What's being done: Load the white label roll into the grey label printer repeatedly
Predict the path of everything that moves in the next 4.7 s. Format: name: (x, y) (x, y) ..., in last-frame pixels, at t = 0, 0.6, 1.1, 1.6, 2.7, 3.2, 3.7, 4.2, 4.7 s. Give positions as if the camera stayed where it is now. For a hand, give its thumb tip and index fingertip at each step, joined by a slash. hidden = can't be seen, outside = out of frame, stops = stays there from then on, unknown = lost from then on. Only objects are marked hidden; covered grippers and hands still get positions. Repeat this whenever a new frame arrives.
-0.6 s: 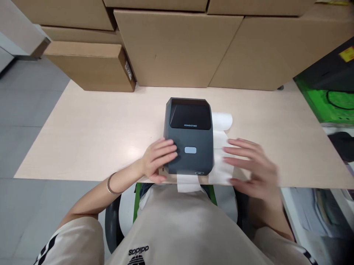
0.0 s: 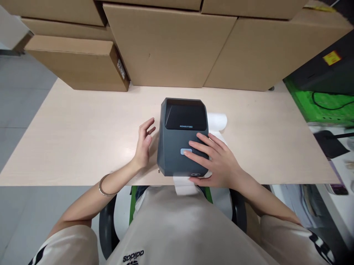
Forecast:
grey label printer: (184, 137) (182, 114) (182, 112) (181, 110) (182, 113) (181, 114) (181, 108) (181, 110) (182, 111)
small white paper roll: hidden (180, 132) (180, 132) (179, 129) hidden (239, 124) stops
large white label roll: (217, 121) (217, 121) (217, 121) (217, 121) (212, 120) (235, 140) (183, 122) (180, 125) (182, 125)
left hand: (147, 135)/(152, 120) (171, 133)/(166, 113) (169, 135)/(163, 111) (163, 135)/(161, 112) (166, 133)/(165, 110) stops
right hand: (188, 173)/(182, 154) (235, 44)/(223, 20) (190, 99)/(188, 96) (181, 131)/(179, 128) (216, 126)/(209, 109) (232, 150)/(222, 128) (186, 134)/(178, 115) (179, 139)/(173, 120) (168, 193)/(165, 159)

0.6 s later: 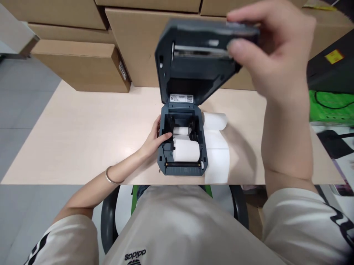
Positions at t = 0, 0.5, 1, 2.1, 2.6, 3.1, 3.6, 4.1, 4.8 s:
small white paper roll: (181, 132) (181, 132) (179, 129) hidden (239, 123) stops
large white label roll: (215, 121) (215, 121) (215, 121) (212, 120) (235, 139) (183, 123) (181, 125) stops
left hand: (171, 133)/(167, 113) (170, 135)/(164, 112) (163, 135)/(162, 112) (166, 133)/(165, 111) (166, 133)/(166, 111) (166, 133)/(165, 112) (166, 134)/(165, 112) (167, 133)/(164, 112) (149, 120)/(165, 114)
right hand: (231, 44)/(220, 22) (190, 99)/(188, 96) (182, 131)/(179, 128) (217, 126)/(209, 109) (233, 150)/(222, 128) (186, 134)/(178, 115) (179, 139)/(173, 120) (169, 192)/(166, 158) outside

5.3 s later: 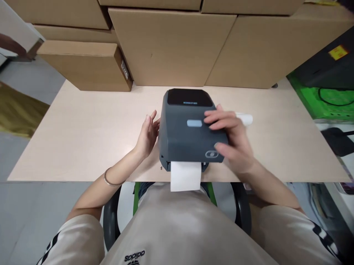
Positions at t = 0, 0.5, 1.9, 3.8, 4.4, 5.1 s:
grey label printer: (191, 127) (186, 134) (187, 133) (183, 108) (182, 102) (183, 111)
large white label roll: (183, 124) (183, 124) (183, 124) (183, 124) (184, 117) (211, 109)
right hand: (211, 145)/(208, 131) (199, 167)/(197, 156) (190, 173)/(188, 149) unknown

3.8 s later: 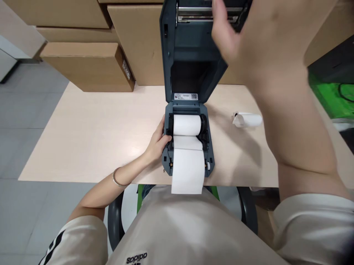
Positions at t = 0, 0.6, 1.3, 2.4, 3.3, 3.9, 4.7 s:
small white paper roll: (248, 120) (248, 120) hidden (224, 117) (182, 131) (185, 130) (185, 130)
large white label roll: (187, 125) (187, 118) (216, 109) (219, 108) stops
left hand: (170, 137)/(169, 113) (170, 137)/(168, 113) (171, 135)/(170, 113) (171, 136)/(170, 113) (170, 136)/(169, 113) (175, 136)/(171, 111) (179, 135)/(170, 111)

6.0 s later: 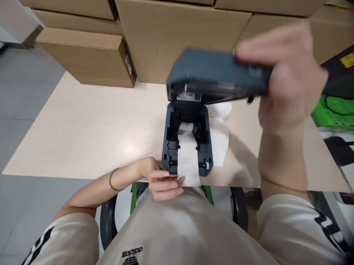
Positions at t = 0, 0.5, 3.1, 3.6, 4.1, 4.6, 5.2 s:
grey label printer: (188, 111) (191, 136) (187, 112) (187, 109) (186, 106) (185, 111) (186, 110)
small white paper roll: (186, 128) (186, 128) (186, 128) (186, 127) (218, 121) (247, 116) (247, 108)
right hand: (278, 76)/(223, 73) (200, 179)/(195, 161) outside (186, 117)/(187, 121) unknown

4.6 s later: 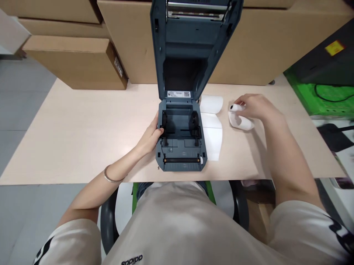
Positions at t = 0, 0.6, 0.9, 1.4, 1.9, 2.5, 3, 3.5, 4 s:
grey label printer: (180, 109) (180, 109) (180, 109) (179, 104) (179, 106) (180, 107) (179, 106) (180, 107) (186, 128)
small white paper roll: (238, 110) (236, 101) stops
large white label roll: (211, 105) (209, 103) (231, 109) (181, 120) (178, 122) (181, 122) (181, 122) (181, 122) hidden
left hand: (165, 128)/(165, 107) (166, 128)/(166, 107) (166, 129)/(166, 107) (163, 131)/(166, 108) (163, 129)/(166, 108) (165, 129)/(164, 110) (165, 128)/(164, 111) (153, 117)/(168, 110) unknown
right hand: (227, 109)/(235, 107) (208, 113)/(206, 95) (232, 122)/(227, 105) (187, 132)/(181, 115) (179, 132)/(174, 113) (170, 175)/(166, 148) (168, 180)/(163, 152) unknown

